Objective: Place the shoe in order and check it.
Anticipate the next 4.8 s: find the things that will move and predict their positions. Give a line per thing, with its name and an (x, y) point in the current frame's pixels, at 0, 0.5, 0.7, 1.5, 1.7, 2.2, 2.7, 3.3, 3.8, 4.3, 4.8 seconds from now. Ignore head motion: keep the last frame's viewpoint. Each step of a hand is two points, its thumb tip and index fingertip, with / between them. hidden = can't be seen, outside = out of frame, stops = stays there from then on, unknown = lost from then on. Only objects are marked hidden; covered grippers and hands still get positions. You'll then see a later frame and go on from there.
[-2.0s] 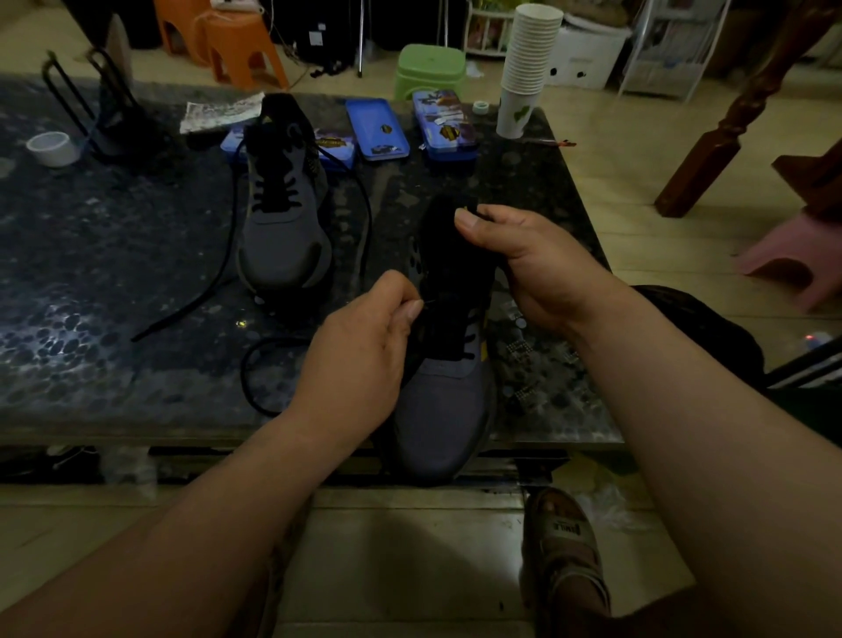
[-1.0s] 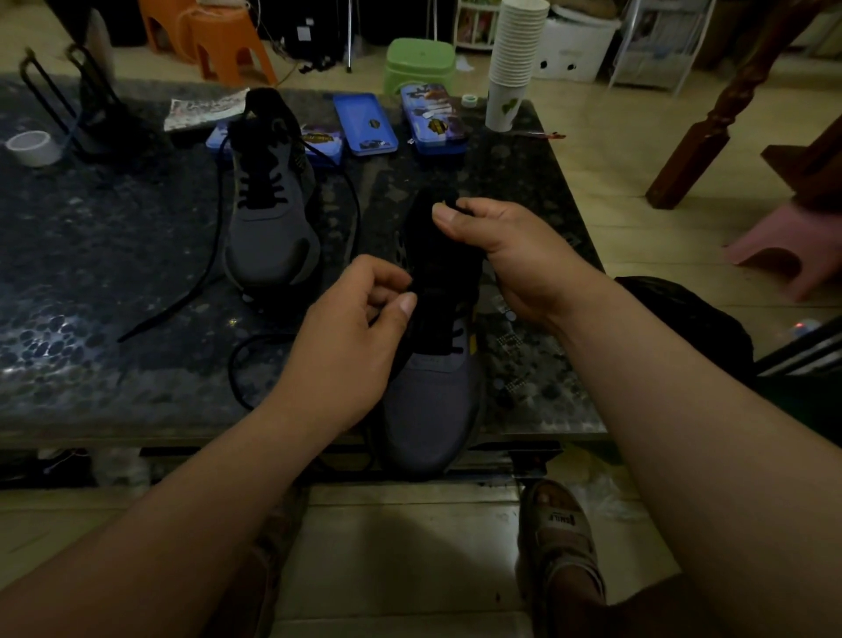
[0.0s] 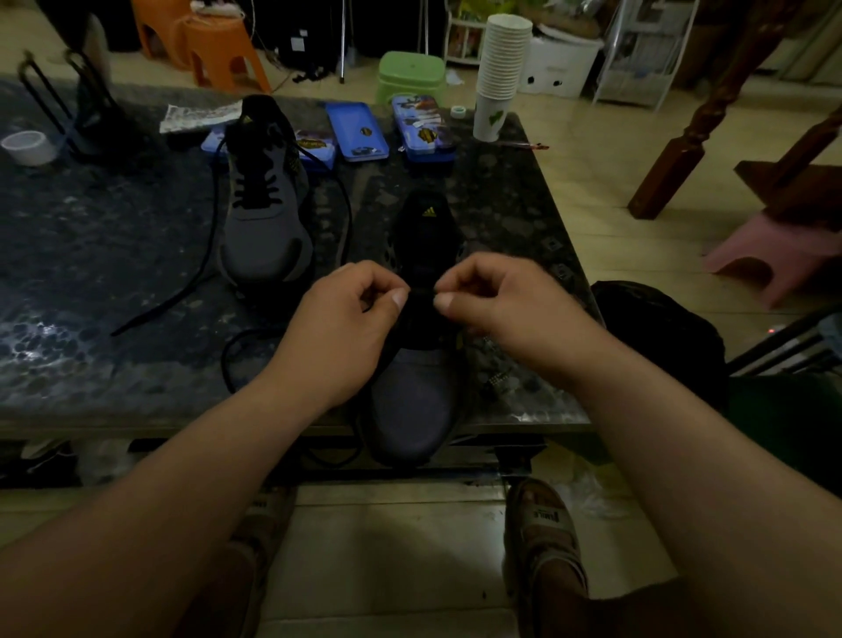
black shoelace: (421, 293) (425, 292) (442, 291) (436, 299) (434, 300) (433, 306) (447, 289) (432, 302) (436, 294) (483, 291) (485, 330)
left hand: (400, 289)/(407, 296) (390, 289)/(392, 291) (374, 276)/(374, 283) (356, 232)/(371, 210) (373, 258)/(396, 245) (388, 296)/(401, 284) (385, 305)/(398, 283) (392, 297)/(380, 310) (373, 267)/(360, 282) (507, 293)/(507, 259) (466, 267)/(430, 276)
right hand: (442, 295)/(445, 292) (482, 268)/(471, 275) (537, 243)/(536, 242) (482, 274)/(490, 304) (484, 284)/(502, 320) (455, 307)/(473, 328) (521, 262)/(521, 275) (472, 298)/(492, 327) (501, 283)/(520, 311) (514, 269)/(499, 272) (510, 256)/(494, 269)

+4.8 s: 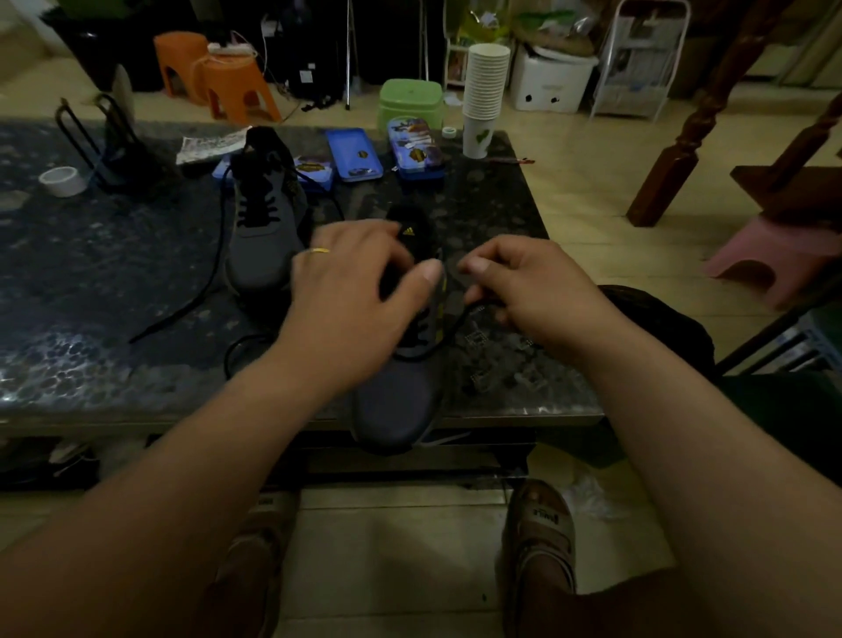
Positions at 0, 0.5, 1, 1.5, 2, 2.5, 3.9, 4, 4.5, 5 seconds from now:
black shoelace: (454, 326) (451, 296) (402, 282) (411, 302) (422, 309) (432, 299) (477, 278) (477, 290) (491, 301) (470, 332)
left hand: (428, 268)/(403, 279) (427, 270)/(429, 281) (391, 265)/(409, 275) (401, 284)/(405, 291) (412, 299)/(416, 304) (434, 286)/(432, 292) (416, 285)/(425, 277) (410, 286)/(424, 274) (401, 316)/(371, 261) (400, 313)/(365, 289)
right hand: (477, 259)/(464, 272) (457, 213)/(443, 196) (475, 214)/(454, 209) (442, 265)/(444, 262) (455, 271)/(453, 262) (448, 265)/(449, 254) (535, 222)/(542, 236) (532, 219)/(539, 233) (581, 213)/(580, 233) (498, 261)/(506, 271)

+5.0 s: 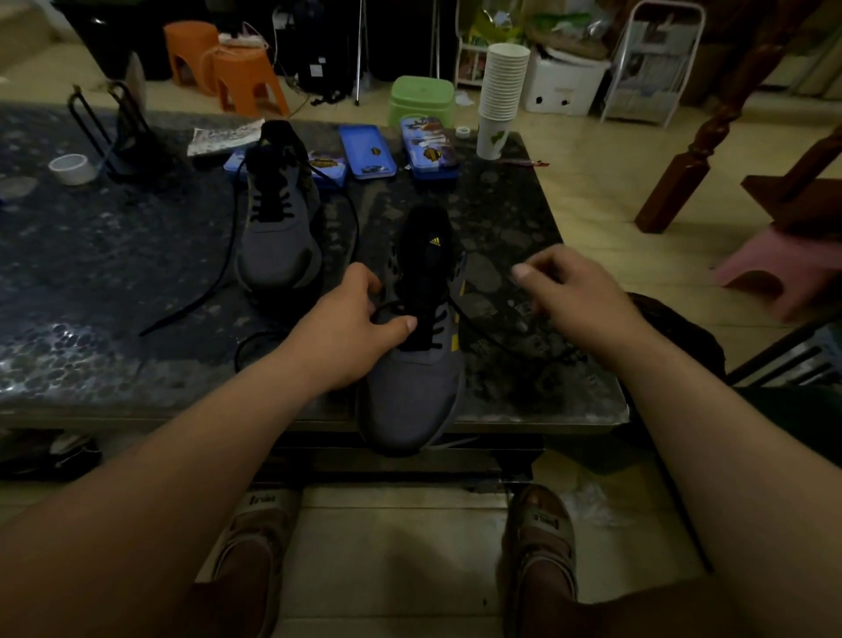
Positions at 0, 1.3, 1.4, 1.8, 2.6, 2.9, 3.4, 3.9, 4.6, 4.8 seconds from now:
black shoelace: (487, 337) (407, 220) (414, 208) (413, 267) (425, 302) (442, 269) (410, 292) (405, 299) stops
left hand: (416, 315)/(381, 289) (370, 220)/(348, 263) (361, 211)/(344, 257) (336, 218)/(318, 267) (424, 284)/(394, 327) (398, 245)/(369, 282) (396, 282)/(387, 296) stops
right hand: (518, 265)/(525, 276) (448, 222)/(442, 222) (471, 212)/(465, 209) (500, 263)/(506, 271) (413, 304)/(406, 302) (450, 259)/(441, 266) (424, 289)/(419, 292) (415, 291)/(409, 293) (411, 289)/(405, 291) (410, 289)/(403, 290)

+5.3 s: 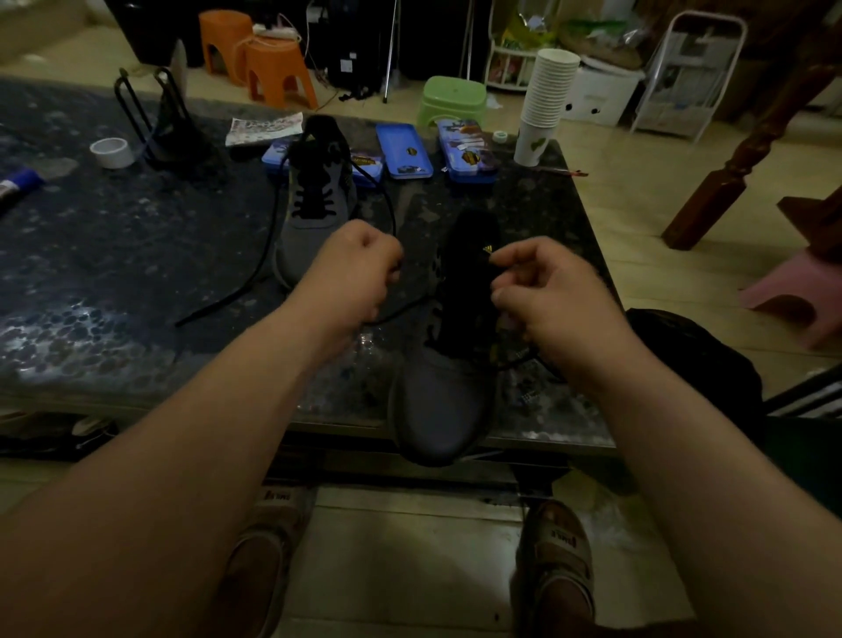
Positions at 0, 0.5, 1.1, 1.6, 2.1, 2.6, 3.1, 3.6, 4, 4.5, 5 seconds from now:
black shoelace: (424, 301) (425, 292) (453, 301) (462, 302) (439, 257) (440, 226) (466, 228) (505, 223) (477, 237) (466, 235) (425, 271)
left hand: (403, 251)/(396, 269) (329, 243)/(332, 245) (375, 260)/(349, 286) (371, 249)/(343, 270) (415, 203)/(402, 243) (409, 209)/(401, 222) (474, 246)/(461, 270) (437, 230)/(426, 260) (467, 225)/(471, 231) (453, 228)/(460, 245) (387, 269)/(374, 281)
right hand: (497, 290)/(493, 262) (527, 285)/(520, 271) (518, 290)/(515, 311) (546, 253)/(548, 293) (511, 252)/(517, 235) (479, 237)/(474, 243) (472, 207)/(467, 216) (578, 182)/(561, 186) (478, 205)/(455, 211) (469, 208)/(450, 210) (494, 216)/(475, 221)

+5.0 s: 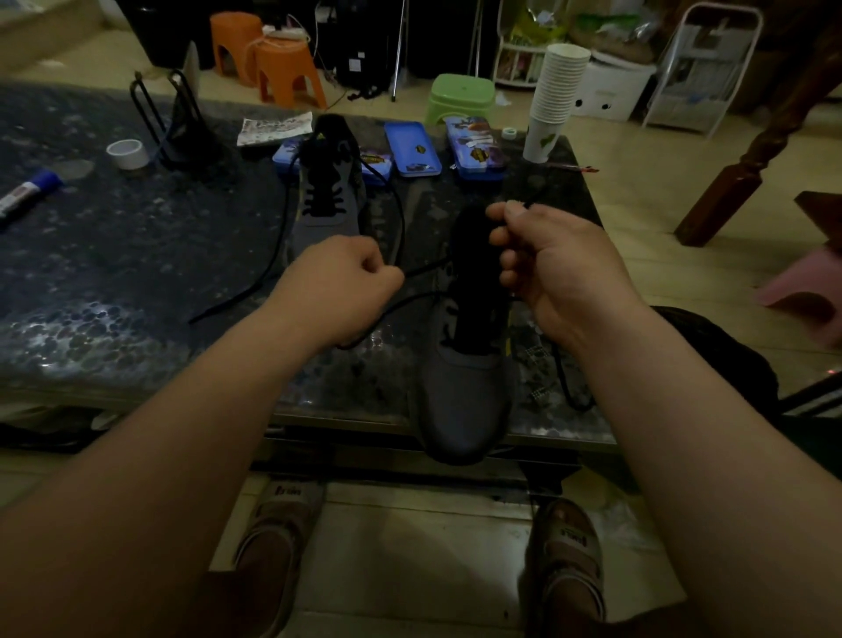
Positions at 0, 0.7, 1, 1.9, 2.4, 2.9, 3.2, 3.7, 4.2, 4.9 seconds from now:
gray and black sneaker: (470, 337) (470, 337) (470, 337) (472, 338) (468, 335) (469, 334) (465, 335) (460, 334) (462, 334) (490, 333)
black shoelace: (434, 267) (467, 231) (473, 239) (466, 285) (473, 288) (478, 294) (473, 295) (472, 295) (477, 295) (508, 288)
left hand: (397, 266)/(383, 278) (458, 230)/(463, 252) (450, 244)/(454, 253) (434, 237)/(438, 251) (447, 273)/(448, 290) (453, 274)/(462, 292) (455, 276)/(462, 291) (459, 267)/(458, 282) (468, 278)/(470, 288) (471, 286)/(468, 285)
right hand: (503, 212)/(484, 217) (473, 209)/(453, 210) (492, 225)/(492, 241) (491, 215)/(470, 238) (494, 217)/(472, 237) (488, 216)/(470, 239) (483, 216)/(467, 244) (476, 215)/(466, 246) (515, 227)/(513, 234) (516, 274)/(521, 279)

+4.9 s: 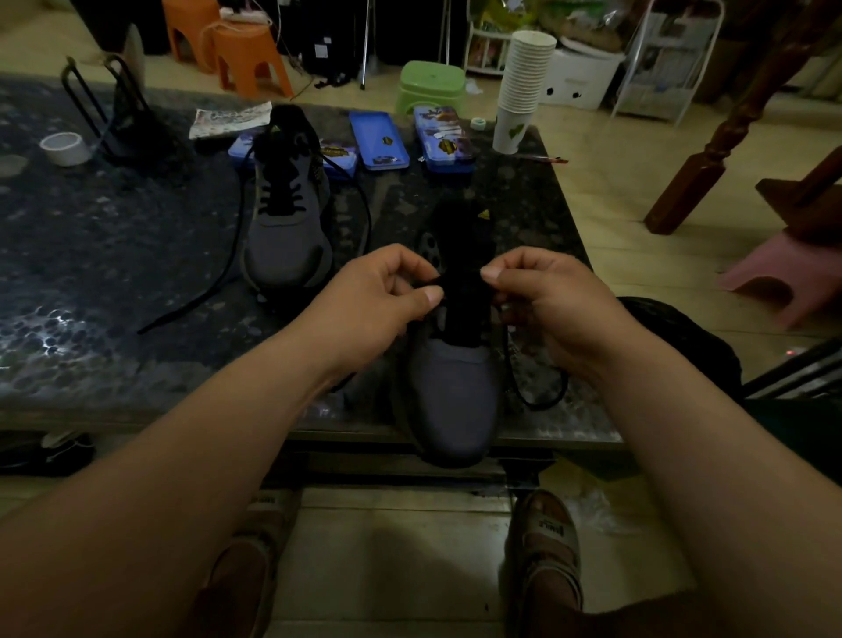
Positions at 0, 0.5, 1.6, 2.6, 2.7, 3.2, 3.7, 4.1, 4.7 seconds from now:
gray and black sneaker: (457, 337) (436, 340) (440, 340) stops
black shoelace: (474, 289) (468, 294) (531, 315) (509, 295) (510, 296) (489, 322) (490, 313) (464, 291) (468, 294)
left hand: (436, 288)/(433, 287) (456, 310)/(418, 278) (444, 314)/(408, 282) (441, 319)/(401, 280) (444, 318)/(405, 271) (461, 322)/(442, 314) (490, 325)/(488, 328) (452, 274)/(435, 300) (439, 286)/(417, 311)
right hand: (482, 274)/(487, 280) (477, 277)/(473, 280) (596, 223)/(593, 248) (534, 266)/(544, 289) (533, 270)/(541, 290) (480, 333)/(493, 345) (506, 295)/(509, 275) (485, 273)/(478, 296) (493, 269)/(508, 307)

